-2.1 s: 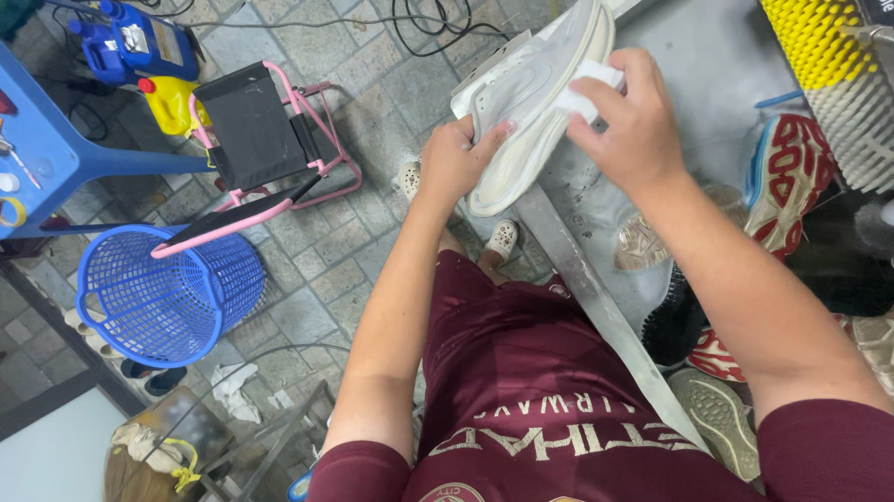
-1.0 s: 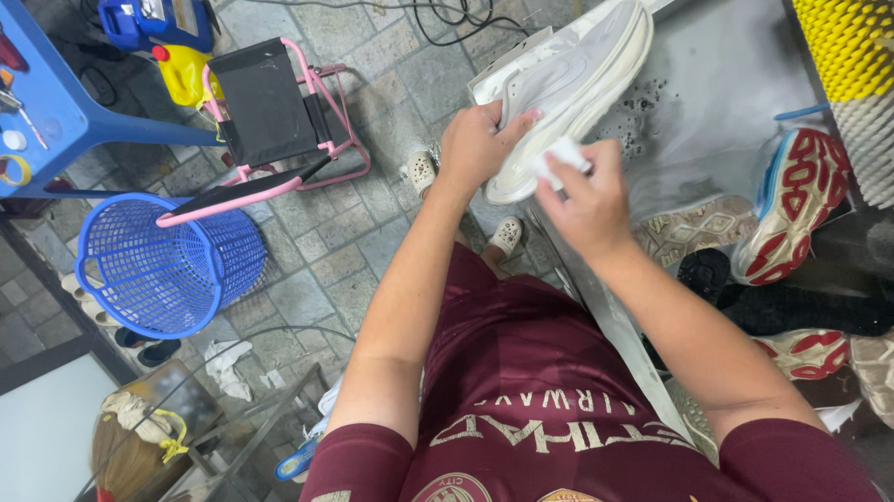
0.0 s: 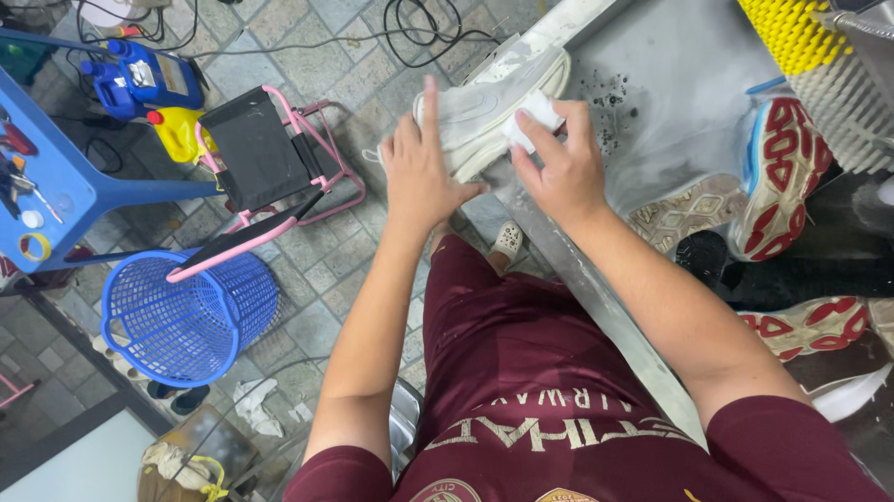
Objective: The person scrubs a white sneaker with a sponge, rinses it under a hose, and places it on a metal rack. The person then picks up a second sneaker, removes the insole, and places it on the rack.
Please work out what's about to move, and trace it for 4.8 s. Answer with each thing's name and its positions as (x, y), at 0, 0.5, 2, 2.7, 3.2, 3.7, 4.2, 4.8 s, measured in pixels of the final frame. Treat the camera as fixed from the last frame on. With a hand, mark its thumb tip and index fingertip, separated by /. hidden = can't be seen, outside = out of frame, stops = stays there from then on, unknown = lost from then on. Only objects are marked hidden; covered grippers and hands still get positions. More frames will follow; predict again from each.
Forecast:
white sneaker: (489, 114) (485, 109) (489, 103) (487, 110) (492, 102) (493, 103) (487, 99) (493, 95)
white sponge: (534, 120) (551, 57) (492, 144) (536, 75) (568, 32) (555, 53) (545, 91) (583, 39)
left hand: (485, 194)/(427, 89) (483, 184)/(461, 97) (481, 164)/(467, 96) (486, 177)/(471, 99) stops
right hand: (516, 148)/(520, 116) (541, 73)/(549, 51) (496, 163)/(489, 136) (528, 100)/(526, 76) (565, 40)/(571, 26) (550, 72)/(549, 54) (540, 113)/(539, 96) (584, 33)/(596, 14)

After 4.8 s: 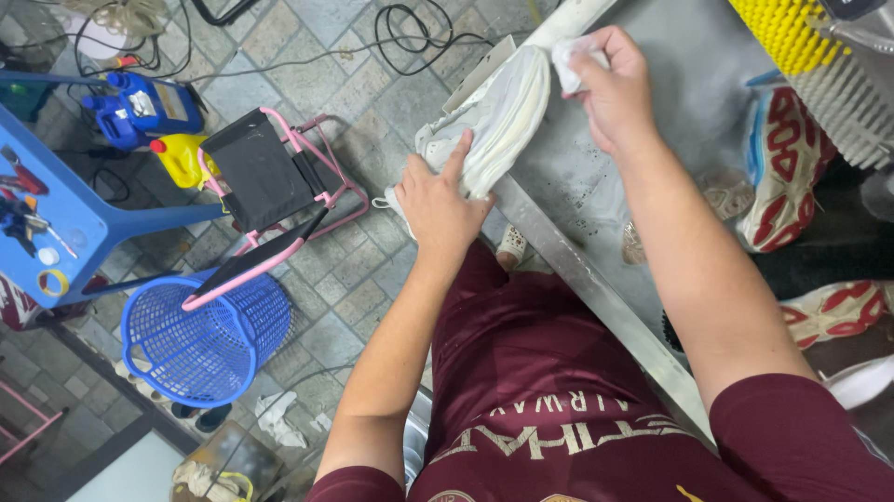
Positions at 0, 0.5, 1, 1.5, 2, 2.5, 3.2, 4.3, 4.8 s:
white sneaker: (489, 125) (493, 122) (503, 94) (511, 98) (517, 94) (516, 110) (511, 138) (627, 142) (615, 141)
white sponge: (574, 63) (571, 46) (573, 33) (558, 52) (526, 172) (553, 109) (591, 93) (691, 163) (658, 166)
left hand: (488, 203)/(468, 134) (489, 208)/(469, 135) (506, 112)/(482, 81) (503, 112)/(497, 84) (500, 111)/(496, 81) (499, 146)/(497, 108) (484, 175)/(480, 131) (654, 195)/(657, 152) (632, 196)/(633, 162)
right hand: (574, 58)/(585, 38) (560, 42)/(570, 38) (559, 30)/(576, 8) (546, 58)/(568, 38) (523, 163)/(536, 149) (536, 111)/(556, 100) (605, 75)/(603, 77) (693, 144)/(720, 133) (680, 140)/(697, 138)

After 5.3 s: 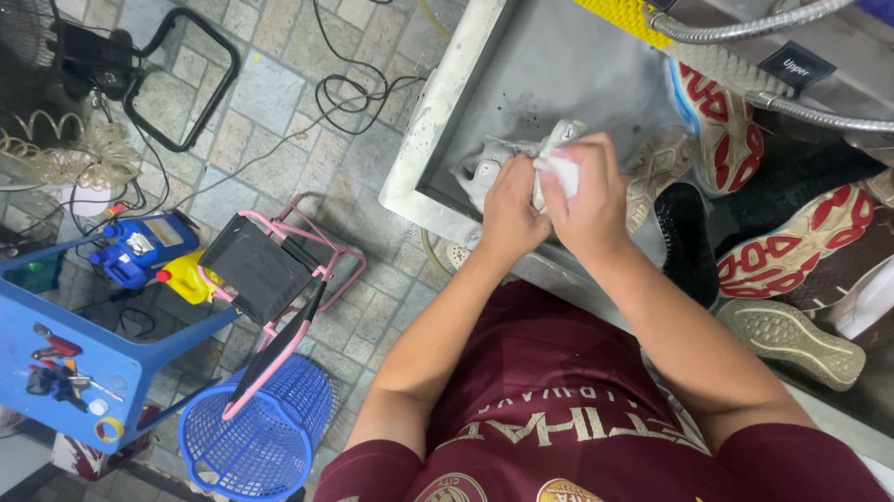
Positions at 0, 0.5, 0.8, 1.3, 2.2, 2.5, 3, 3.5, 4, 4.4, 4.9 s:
white sneaker: (520, 156) (535, 171) (522, 170) (532, 191) (500, 195) (488, 186) (490, 181) (508, 185) (505, 184) (507, 187) (499, 182)
white sponge: (557, 174) (594, 127) (554, 189) (622, 157) (559, 201) (546, 210) (528, 180) (761, 216) hidden hidden hidden
left hand: (550, 203)/(543, 172) (556, 208)/(541, 182) (550, 215)/(536, 191) (550, 230)/(531, 197) (496, 217)/(460, 182) (489, 209)/(451, 181) (505, 202)/(469, 181) (518, 204)/(491, 154) (519, 207)/(489, 158) (520, 208)/(487, 153) (515, 199)/(477, 149)
right hand: (555, 149)/(572, 139) (599, 102)/(599, 112) (550, 167)/(566, 165) (630, 135)/(630, 134) (571, 204)/(564, 181) (545, 208)/(539, 193) (520, 186)/(532, 162) (783, 214)/(752, 204) outside outside outside/(893, 274)

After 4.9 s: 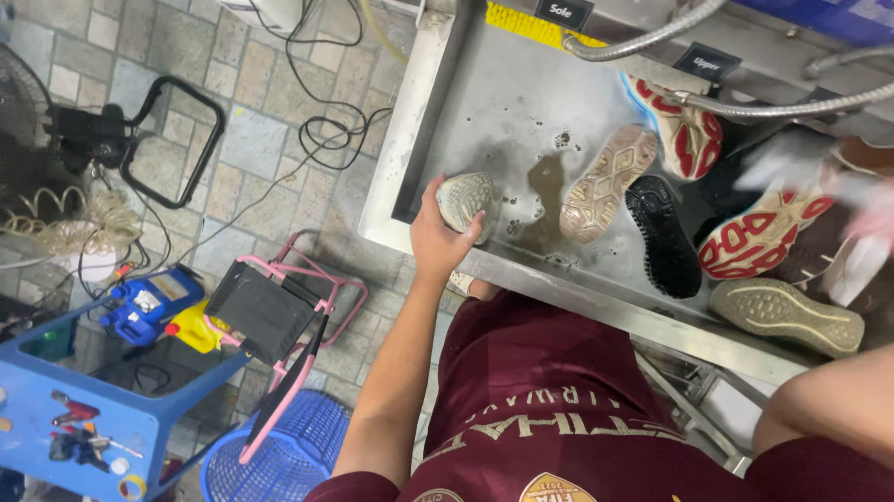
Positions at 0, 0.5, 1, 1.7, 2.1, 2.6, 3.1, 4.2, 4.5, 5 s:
white sneaker: (465, 201) (461, 191) (452, 185) (458, 182) (457, 183) (457, 189) (455, 185) (466, 193) (470, 193) (453, 190)
small white brush: (768, 165) (544, 196) (479, 218) (468, 220) (476, 217) (477, 196) (478, 217) (487, 202) (484, 211) (502, 222)
left hand: (482, 214)/(440, 174) (480, 208)/(424, 163) (477, 199)/(416, 164) (479, 200)/(431, 168) (478, 195)/(431, 168) (483, 197)/(436, 169) (479, 194)/(431, 168) (487, 206)/(446, 169) (487, 207)/(446, 169) (465, 204)/(426, 167)
right hand: (843, 251)/(830, 242) (555, 205)/(558, 204) (479, 226)/(472, 205) (473, 230)/(466, 204) (477, 222)/(468, 205) (479, 194)/(471, 179) (480, 221)/(472, 211) (493, 209)/(485, 199) (491, 215)/(483, 207) (522, 242)/(510, 219)

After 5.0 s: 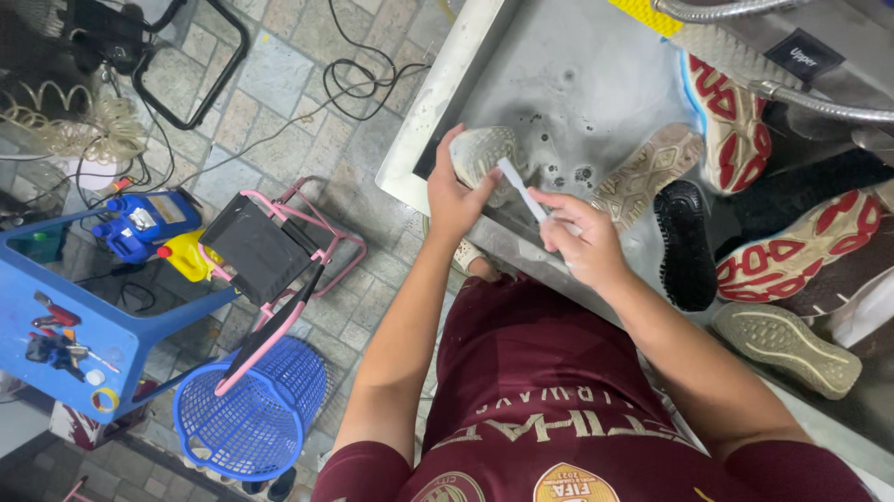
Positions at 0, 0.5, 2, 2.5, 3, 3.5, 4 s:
white sneaker: (483, 156) (560, 161) (555, 179) (552, 153) (550, 150) (572, 154) (562, 104)
left hand: (493, 173)/(459, 126) (519, 227)/(529, 189) (479, 204)/(526, 181) (482, 179)/(526, 157) (472, 138)/(505, 116) (507, 103)/(528, 63) (503, 153)/(505, 132)
right hand: (545, 223)/(537, 197) outside unknown

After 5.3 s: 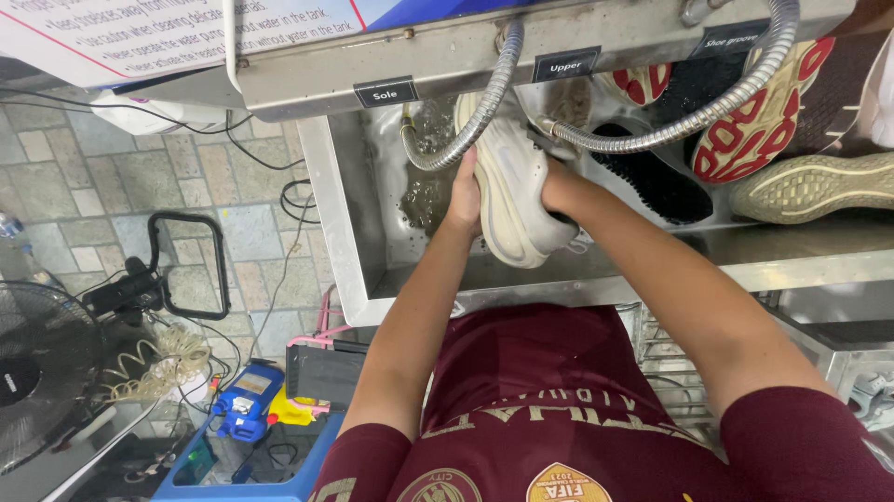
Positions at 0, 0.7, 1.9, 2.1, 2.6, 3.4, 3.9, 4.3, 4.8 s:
white sneaker: (514, 188) (509, 155) (496, 182) (500, 181) (505, 163) (512, 133) (545, 167) (530, 132) (513, 177)
left hand: (470, 146)/(506, 139) (463, 125)/(490, 108) (476, 175)/(496, 158) (469, 182)/(494, 164) (435, 138)/(431, 123) (478, 139)/(483, 118) (517, 235)/(530, 180) (513, 162)/(508, 125) (498, 121)/(493, 114)
right hand: (502, 169)/(485, 143) (506, 133)/(495, 109) (501, 161)/(493, 137) (550, 199)/(543, 184) (532, 171)/(510, 152) (542, 146)/(538, 87) (574, 221)/(582, 135) (520, 185)/(545, 104) (531, 100)/(512, 110)

